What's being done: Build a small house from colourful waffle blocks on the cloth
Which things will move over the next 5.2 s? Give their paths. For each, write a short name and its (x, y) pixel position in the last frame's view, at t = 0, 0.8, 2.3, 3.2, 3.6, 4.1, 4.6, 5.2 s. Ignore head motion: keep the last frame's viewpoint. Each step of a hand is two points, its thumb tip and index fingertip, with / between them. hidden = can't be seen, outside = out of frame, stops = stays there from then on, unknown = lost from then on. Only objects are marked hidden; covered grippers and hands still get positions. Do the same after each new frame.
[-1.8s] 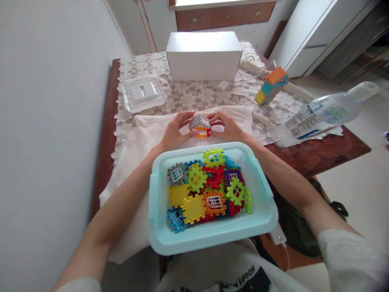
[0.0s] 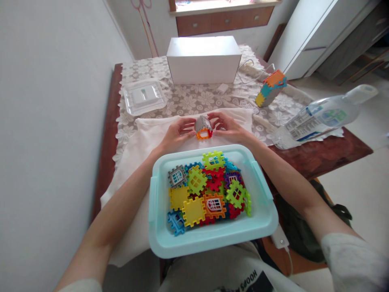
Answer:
left hand: (197, 135)/(196, 123) (197, 133)/(200, 124) (202, 137)/(195, 133) (204, 140)/(197, 126) (204, 139)/(196, 128) (201, 136)/(196, 134) (202, 136)/(201, 129) (198, 133)/(199, 131)
right hand: (211, 135)/(206, 119) (211, 129)/(204, 120) (210, 137)/(208, 125) (210, 136)/(204, 124) (212, 137)/(206, 125) (215, 135)/(215, 127) (214, 137)/(210, 133) (207, 140)/(206, 139)

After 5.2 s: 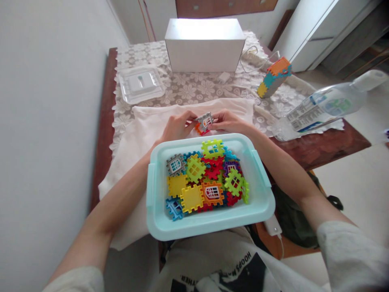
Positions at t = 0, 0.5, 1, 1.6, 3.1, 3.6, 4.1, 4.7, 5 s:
grey, red and orange waffle block house: (204, 122) (204, 123) (204, 123) (204, 122) (200, 113) stops
left hand: (196, 123)/(198, 121) (197, 122)/(198, 123) (198, 122)/(198, 123) (199, 121)/(197, 124) (195, 128)/(197, 115) (195, 128)/(196, 116) (194, 128)/(196, 116) (197, 129)/(195, 115) (196, 132)/(195, 114)
right hand: (206, 130)/(205, 129) (207, 130)/(210, 130) (206, 129)/(208, 129) (207, 129)/(206, 129) (204, 125)/(208, 112) (200, 125)/(203, 113) (203, 124)/(203, 113) (204, 128)/(200, 107) (203, 129)/(201, 109)

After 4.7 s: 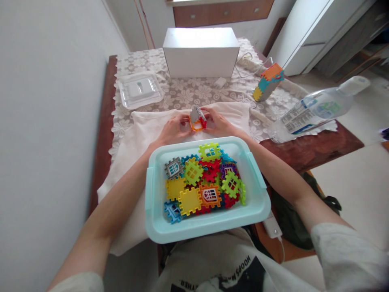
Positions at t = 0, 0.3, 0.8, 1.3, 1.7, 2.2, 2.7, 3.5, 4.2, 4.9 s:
left hand: (195, 132)/(192, 119) (194, 135)/(192, 118) (194, 136)/(192, 116) (193, 133)/(192, 114) (194, 134)/(188, 121) (194, 135)/(189, 123) (193, 134)/(188, 123) (197, 136)/(190, 118) (195, 128)/(190, 109) (194, 125)/(188, 105)
right hand: (202, 131)/(197, 111) (201, 132)/(198, 113) (202, 133)/(198, 113) (200, 132)/(198, 113) (203, 134)/(199, 119) (202, 133)/(200, 120) (202, 132)/(200, 117) (203, 132)/(199, 122) (203, 128)/(202, 112) (204, 126)/(201, 107)

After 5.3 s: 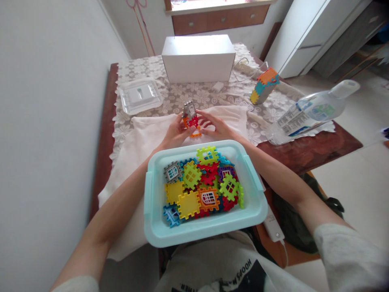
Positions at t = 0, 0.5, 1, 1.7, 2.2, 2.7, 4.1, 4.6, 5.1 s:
grey, red and orange waffle block house: (190, 115) (182, 120) (183, 121) (196, 130) (197, 128) (199, 126) (201, 124) (208, 147) (183, 205)
orange waffle block frame piece: (196, 133) (196, 133) (200, 116) (199, 127) (202, 124) (204, 123) (216, 130) (239, 140) (178, 187)
left hand: (197, 127)/(193, 114) (186, 117)/(182, 115) (187, 117)/(185, 117) (200, 131)/(196, 122) (201, 133)/(193, 126) (199, 127)/(192, 125) (202, 129)/(196, 117) unknown
right hand: (198, 133)/(192, 113) (200, 138)/(195, 131) (204, 124)/(203, 116) (198, 130)/(196, 117) (198, 127)/(202, 119) (199, 125)/(199, 118) (200, 125)/(198, 118) (207, 161)/(201, 150) (204, 149)/(199, 140)

